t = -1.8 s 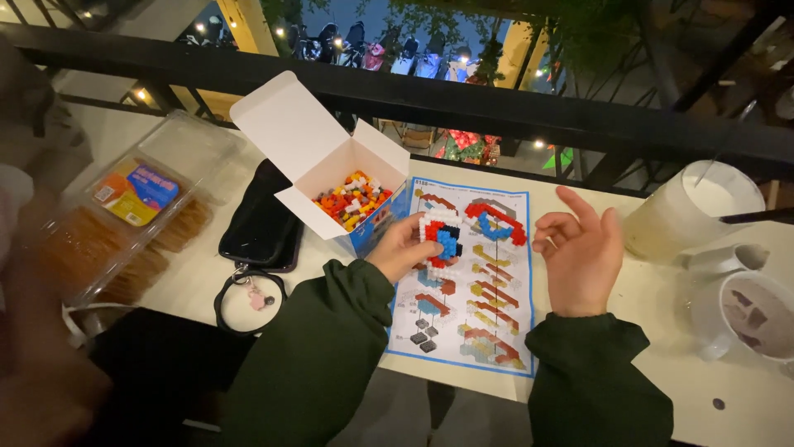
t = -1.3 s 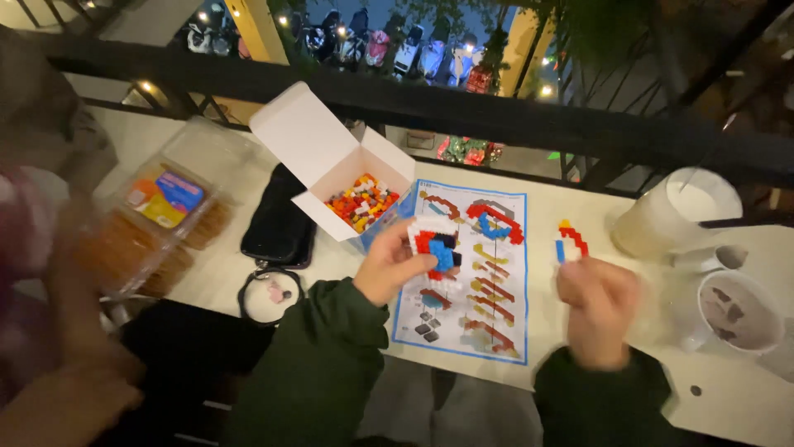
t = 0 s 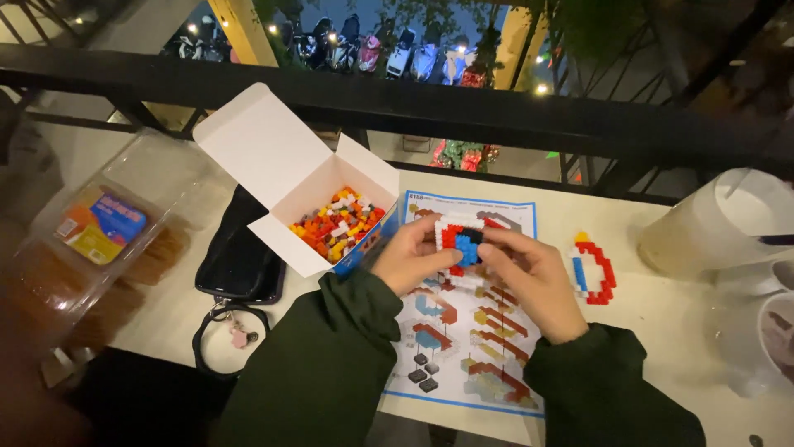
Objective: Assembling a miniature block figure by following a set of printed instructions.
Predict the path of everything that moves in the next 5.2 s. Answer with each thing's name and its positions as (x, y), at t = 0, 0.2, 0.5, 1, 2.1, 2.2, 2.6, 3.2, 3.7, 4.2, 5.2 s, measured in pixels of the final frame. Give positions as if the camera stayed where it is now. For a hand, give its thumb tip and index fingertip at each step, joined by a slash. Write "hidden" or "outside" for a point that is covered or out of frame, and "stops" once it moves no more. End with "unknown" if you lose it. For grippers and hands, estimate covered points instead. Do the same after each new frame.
white, red and blue block assembly: (460, 245) (464, 247) (466, 253) (474, 255) (477, 258) (478, 257) (475, 256) (476, 254) (471, 261) stops
left hand: (464, 260)/(466, 228) (465, 264)/(467, 229) (465, 266)/(465, 234) (470, 276)/(474, 245) (475, 277)/(476, 243) (475, 271)/(476, 242) (475, 267)/(477, 241) (476, 266)/(476, 240) (471, 260)/(468, 241) (464, 268)/(462, 242) (470, 262)/(472, 236)
right hand: (481, 251)/(479, 234) (487, 249)/(484, 239) (486, 255)/(480, 247) (470, 271)/(479, 255) (475, 270)/(484, 258) (474, 270)/(484, 257) (469, 269)/(480, 256) (475, 269)/(482, 257) (473, 261)/(479, 256) (469, 266)/(476, 255) (484, 262)/(484, 249)

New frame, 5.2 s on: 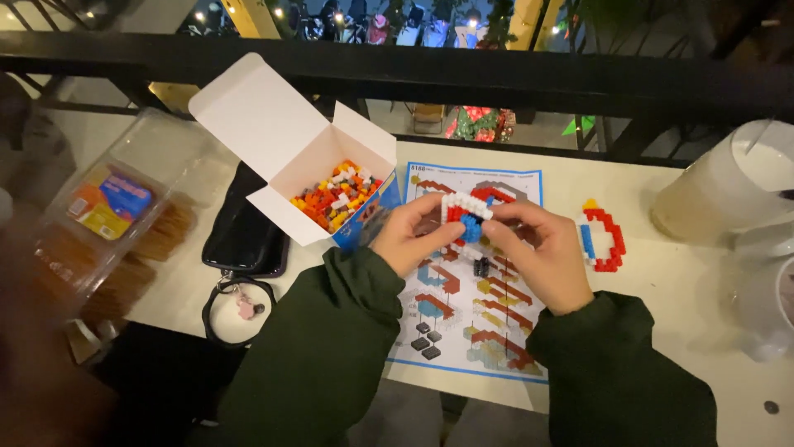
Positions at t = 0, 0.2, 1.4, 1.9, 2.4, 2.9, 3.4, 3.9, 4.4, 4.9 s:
white, red and blue block assembly: (466, 223) (469, 224) (471, 223) (472, 223) (469, 225) (464, 226) (461, 228) (459, 223) (451, 220) (459, 225)
left hand: (469, 228)/(471, 202) (466, 226)/(470, 202) (461, 226)/(463, 215) (461, 227)/(462, 213) (462, 229)/(463, 215) (459, 231)/(450, 211) (466, 226)/(471, 215) (462, 222)/(468, 211) (457, 210)/(461, 202) (468, 227)/(470, 207)
right hand: (483, 227)/(484, 214) (483, 225)/(482, 221) (485, 238)/(488, 210) (478, 248)/(488, 216) (473, 252)/(482, 215) (479, 246)/(480, 217) (485, 231)/(469, 216) (488, 220)/(489, 204) (492, 219)/(484, 212) (482, 225)/(477, 218)

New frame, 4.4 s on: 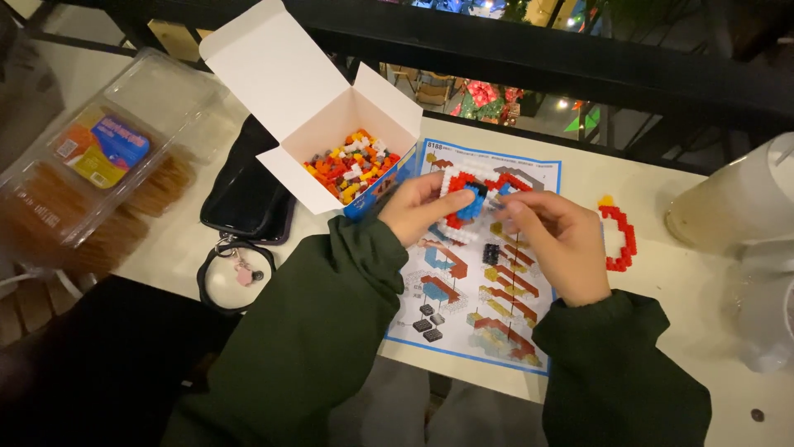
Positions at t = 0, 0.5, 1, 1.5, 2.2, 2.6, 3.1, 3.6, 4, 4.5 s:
white, red and blue block assembly: (468, 201) (476, 207) (479, 213) (479, 221) (478, 220) (474, 214) (477, 218) (478, 219) (478, 215) (479, 210)
left hand: (477, 191)/(480, 184) (486, 211)/(488, 190) (468, 220)/(470, 200) (478, 225)/(491, 199) (480, 223)/(489, 195) (479, 216)/(485, 191) (478, 210)/(489, 201) (478, 210)/(488, 200) (480, 213)/(491, 199) (481, 209)/(483, 186)
right hand: (511, 205)/(502, 197) (500, 210)/(494, 202) (499, 215)/(502, 213) (501, 224)/(503, 220) (502, 219)/(500, 217) (507, 212)/(497, 206) (500, 217)/(493, 213) (501, 213)/(495, 208) (503, 214)/(495, 212) (505, 212)/(501, 206)

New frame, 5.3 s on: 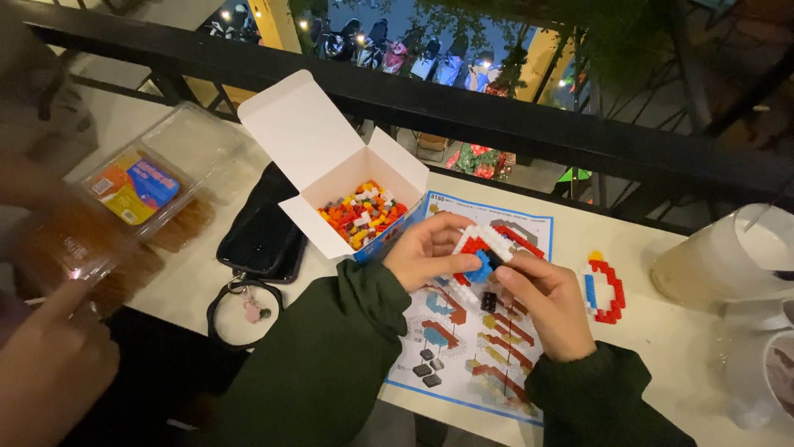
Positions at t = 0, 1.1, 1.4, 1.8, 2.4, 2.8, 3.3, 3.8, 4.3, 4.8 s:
white, red and blue block assembly: (479, 263) (474, 246) (471, 250) (476, 243) (475, 249) (472, 252) (471, 246) (470, 244) (475, 248) (477, 253)
left hand: (478, 265)/(479, 227) (464, 247)/(476, 227) (470, 255)/(480, 234) (467, 255)/(481, 233) (469, 256)/(486, 235) (473, 260)/(486, 236) (481, 261)/(483, 235) (480, 258)/(482, 237) (482, 267)/(474, 235) (483, 272)/(485, 243)
right hand: (501, 271)/(491, 263) (495, 264)/(496, 238) (480, 268)/(492, 237) (480, 271)/(494, 245) (485, 266)/(499, 247) (494, 269)/(501, 256) (495, 267)/(492, 250) (513, 257)/(518, 241) (492, 268)/(489, 245) (493, 275)/(494, 248)

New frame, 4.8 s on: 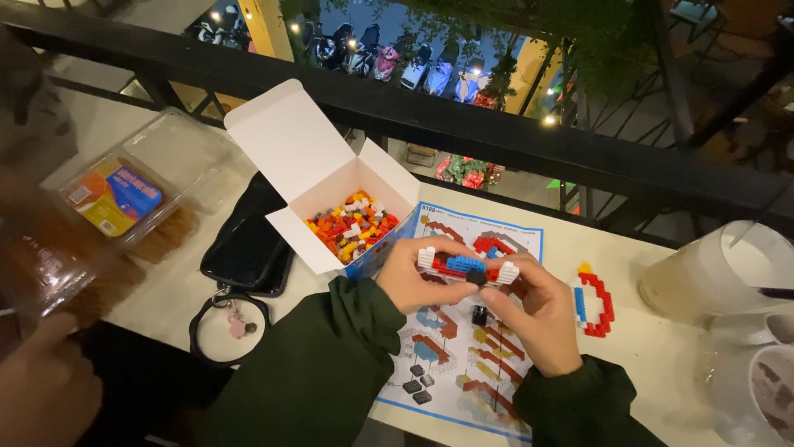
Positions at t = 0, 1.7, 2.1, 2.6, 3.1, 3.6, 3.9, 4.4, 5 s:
white, red and blue block assembly: (466, 267) (447, 253) (445, 248) (457, 253) (470, 266) stops
left hand: (473, 287)/(475, 257) (469, 276)/(465, 246) (466, 266)/(462, 236) (467, 273)/(464, 242) (474, 291)/(476, 257) (475, 294)/(476, 257) (477, 297)/(477, 260) (476, 290)/(476, 266) (479, 287)/(479, 261)

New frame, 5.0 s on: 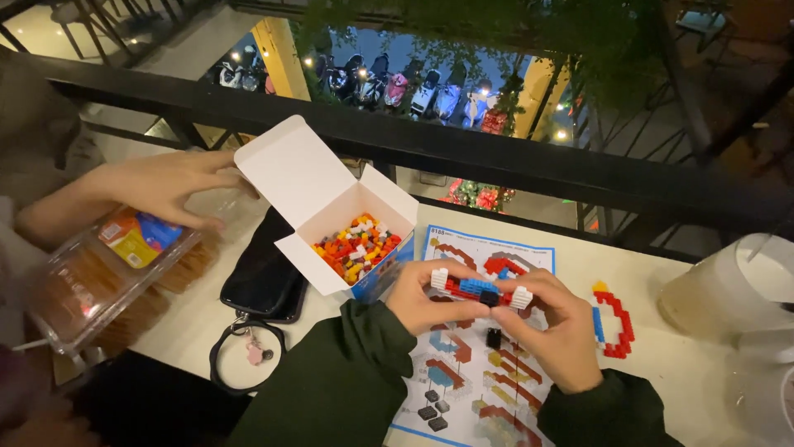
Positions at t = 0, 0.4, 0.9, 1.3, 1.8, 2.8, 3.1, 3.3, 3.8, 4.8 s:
left hand: (486, 309)/(486, 283) (484, 313)/(480, 279) (482, 312)/(480, 279) (481, 313)/(479, 279) (482, 313)/(478, 279) (482, 314)/(479, 281) (481, 313)/(479, 281) (483, 318)/(478, 283) (483, 321)/(479, 292) (485, 328)/(486, 298)
right hand: (495, 308)/(497, 281) (488, 311)/(494, 283) (489, 310)/(494, 283) (489, 310)/(493, 283) (489, 310)/(493, 283) (487, 313)/(491, 286) (491, 311)/(495, 287) (487, 317)/(492, 292) (489, 318)/(495, 298) (490, 323)/(493, 301)

